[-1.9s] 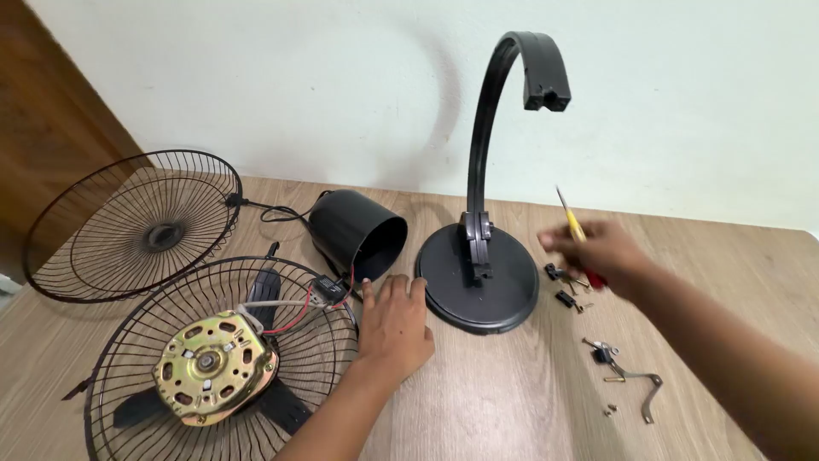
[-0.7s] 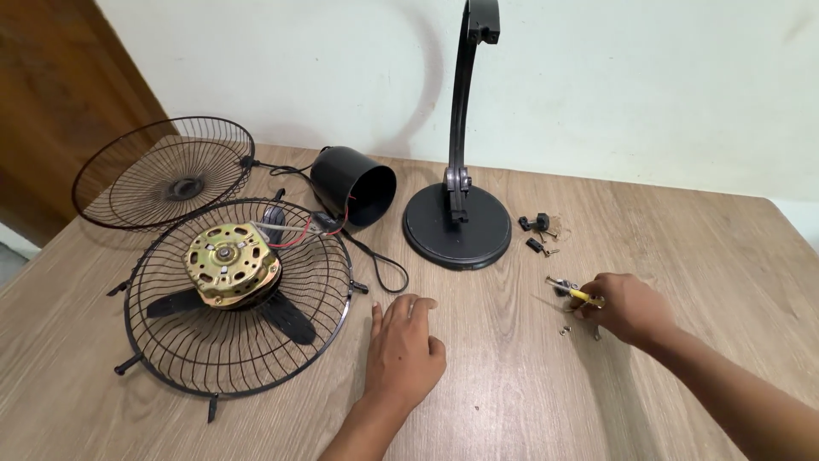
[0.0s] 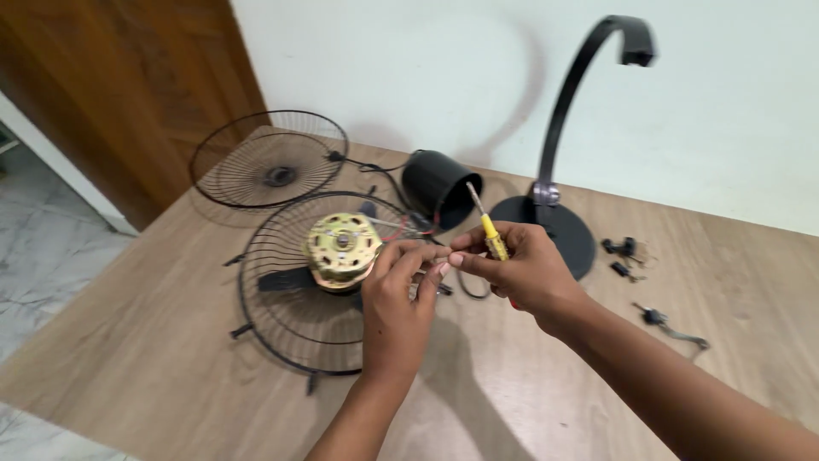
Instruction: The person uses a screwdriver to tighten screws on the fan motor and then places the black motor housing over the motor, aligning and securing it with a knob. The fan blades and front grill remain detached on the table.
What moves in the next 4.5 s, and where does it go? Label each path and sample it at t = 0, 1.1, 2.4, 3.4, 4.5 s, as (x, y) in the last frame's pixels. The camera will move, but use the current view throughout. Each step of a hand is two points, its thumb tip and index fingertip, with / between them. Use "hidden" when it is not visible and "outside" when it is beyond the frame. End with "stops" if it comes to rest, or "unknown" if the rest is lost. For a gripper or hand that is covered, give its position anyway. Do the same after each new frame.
red and yellow screwdriver: (493, 238) (351, 189) (350, 185) (328, 189) (321, 190)
brass fan motor with rear grill and blades: (344, 254) (355, 253) (360, 257) stops
long brass bolt: (443, 260) (324, 224) hidden hidden hidden
left hand: (440, 266)/(439, 251) (317, 248)/(296, 194) (315, 242)/(317, 223) (323, 259)/(325, 235) (324, 261)/(325, 240)
right hand: (454, 258)/(461, 257) (328, 220)/(342, 212) (335, 196)/(353, 179) (328, 185)/(341, 157) (329, 184)/(325, 161)

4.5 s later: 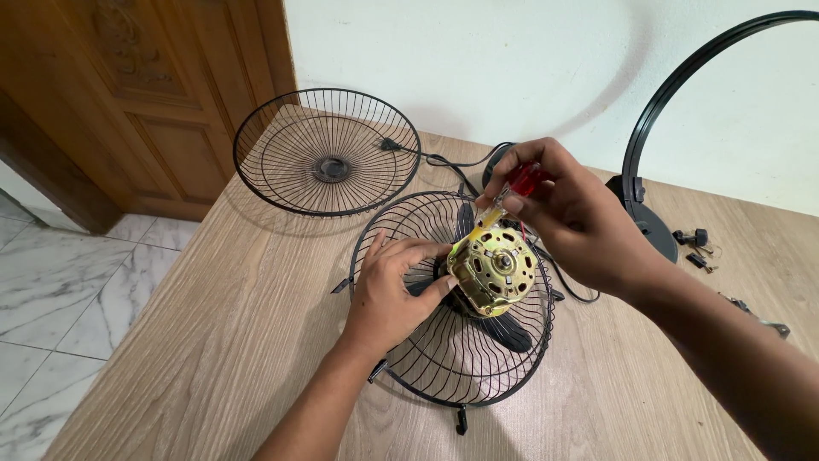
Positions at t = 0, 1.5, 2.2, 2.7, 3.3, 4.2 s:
red and yellow screwdriver: (495, 211) (476, 211) (493, 217) (594, 231) (652, 238) (772, 303)
brass fan motor with rear grill and blades: (491, 271) (490, 270) (484, 272) (566, 289) (614, 284) (615, 285)
bent silver metal bracket: (777, 327) (777, 327) (777, 327) (777, 327) (777, 327) (750, 327)
left hand: (452, 280)/(446, 256) (452, 280)/(446, 250) (424, 262)/(374, 230) (494, 287)/(437, 255) (605, 315)/(547, 221) (628, 307)/(554, 237)
right hand: (507, 205)/(499, 178) (496, 191)/(488, 165) (508, 213)/(509, 184) (612, 240)/(608, 191) (666, 246)/(671, 206) (747, 320)/(776, 320)

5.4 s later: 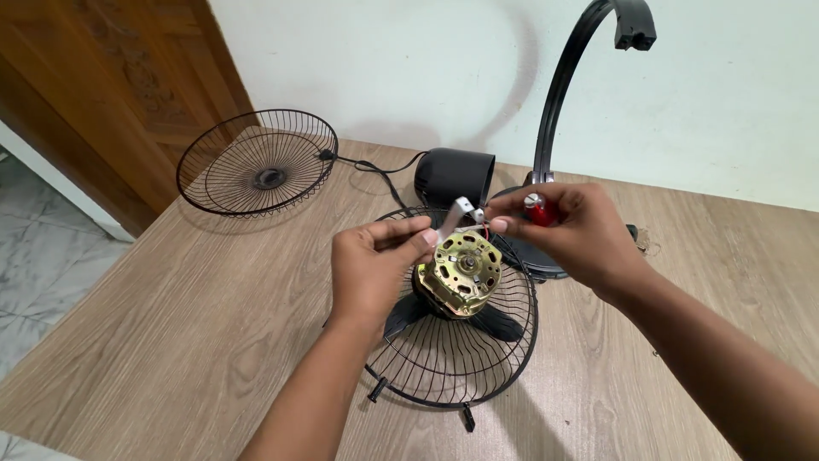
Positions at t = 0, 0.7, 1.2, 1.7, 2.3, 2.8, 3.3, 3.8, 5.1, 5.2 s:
red and yellow screwdriver: (537, 213) (568, 329) (554, 340) (550, 329) (554, 323) (549, 314) (537, 270) (646, 301) (541, 262) (536, 263)
bent silver metal bracket: (458, 213) (475, 271) (472, 291) (471, 267) (475, 266) (472, 250) stops
small silver screw: (655, 344) (655, 344) (655, 344) (655, 344) (655, 344) (655, 344) (655, 344) hidden (493, 263) (490, 265)
left hand: (433, 235)/(429, 222) (444, 278)/(435, 255) (441, 269)/(436, 259) (434, 260)/(433, 251) (437, 267)/(433, 247) (438, 261)/(439, 242) (435, 256)/(454, 240) stops
right hand: (499, 226)/(494, 211) (516, 289)/(514, 284) (509, 299)/(508, 297) (508, 283)/(503, 281) (510, 277)/(510, 274) (506, 270)/(506, 267) (493, 271)/(498, 268) (616, 307)/(624, 303) (498, 266)/(506, 266) (494, 268)/(500, 268)

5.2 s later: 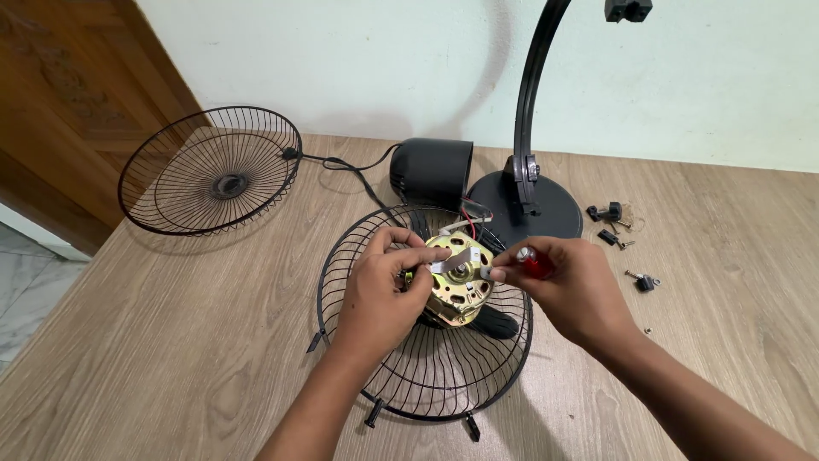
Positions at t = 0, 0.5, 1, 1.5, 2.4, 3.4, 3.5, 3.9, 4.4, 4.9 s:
red and yellow screwdriver: (534, 264) (518, 263) (517, 266) (531, 271) (568, 205) (523, 224) (519, 229) (512, 222) (526, 229) (521, 226)
left hand: (425, 270)/(444, 253) (424, 269)/(446, 251) (495, 287)/(470, 237) (478, 279)/(464, 256) stops
right hand: (490, 273)/(496, 270) (485, 279)/(496, 267) (499, 275)/(495, 251) (492, 282)/(492, 272) (569, 182)/(589, 151) (541, 214)/(549, 154) (532, 220)/(551, 183) (522, 199)/(539, 161) (526, 213)/(575, 197) (535, 215)/(560, 191)

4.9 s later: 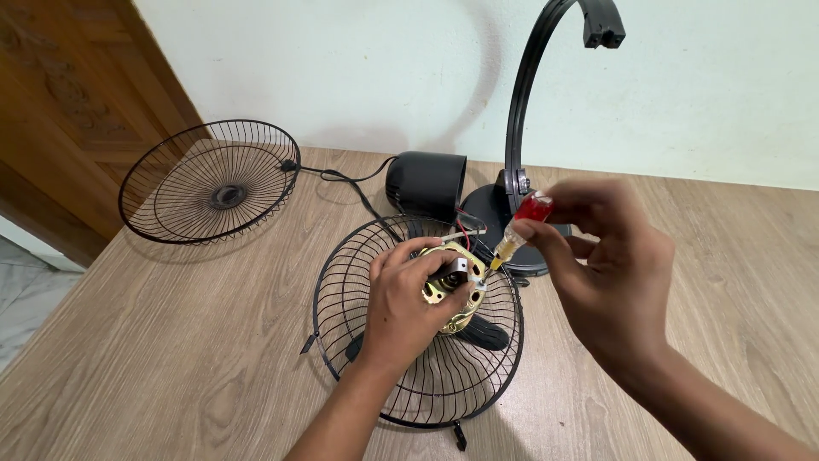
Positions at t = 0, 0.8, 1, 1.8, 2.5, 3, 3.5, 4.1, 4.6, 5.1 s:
red and yellow screwdriver: (514, 236) (526, 234) (523, 231) (517, 241) (524, 236) (515, 230) (522, 236) (660, 295) (649, 336) (552, 236)
small silver screw: hidden hidden hidden hidden hidden (640, 339) (640, 339) (640, 339) (607, 320) (485, 207)
left hand: (470, 289)/(459, 264) (470, 291)/(458, 263) (469, 291)/(458, 263) (469, 287)/(457, 263) (471, 286)/(456, 262) (470, 286)/(456, 263) (469, 287)/(455, 263) (476, 283)/(458, 259) (463, 294)/(442, 252) (411, 280)/(414, 264)
right hand: (528, 225)/(551, 202) (516, 215)/(550, 200) (529, 226)/(542, 191) (514, 235)/(547, 216) (512, 228)/(568, 202) (518, 235)/(519, 180) (504, 229)/(541, 212) (618, 307)/(645, 295) (603, 310)/(611, 312) (501, 200)/(498, 206)

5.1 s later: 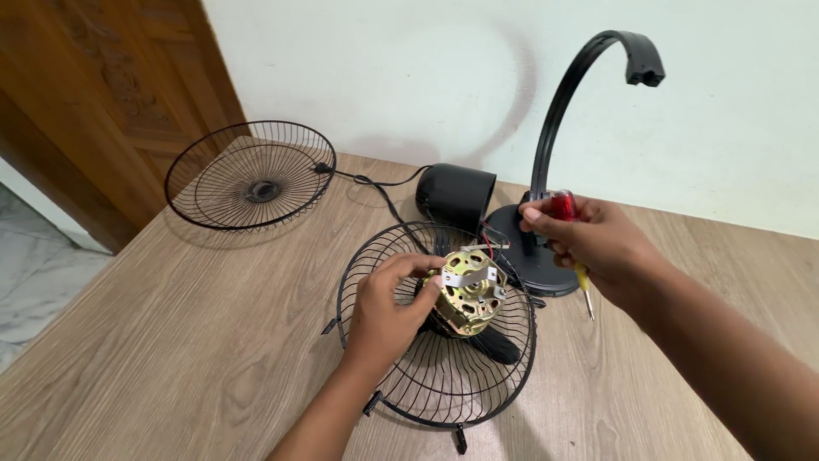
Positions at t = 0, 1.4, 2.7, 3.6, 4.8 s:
red and yellow screwdriver: (575, 252) (469, 235) (460, 229) (476, 232) (464, 231)
small silver screw: (523, 214) (431, 264) stops
right hand: (528, 215)/(524, 221) (445, 271)/(457, 259) (452, 271)/(457, 253) (450, 262)/(459, 247) (451, 263)/(451, 255)

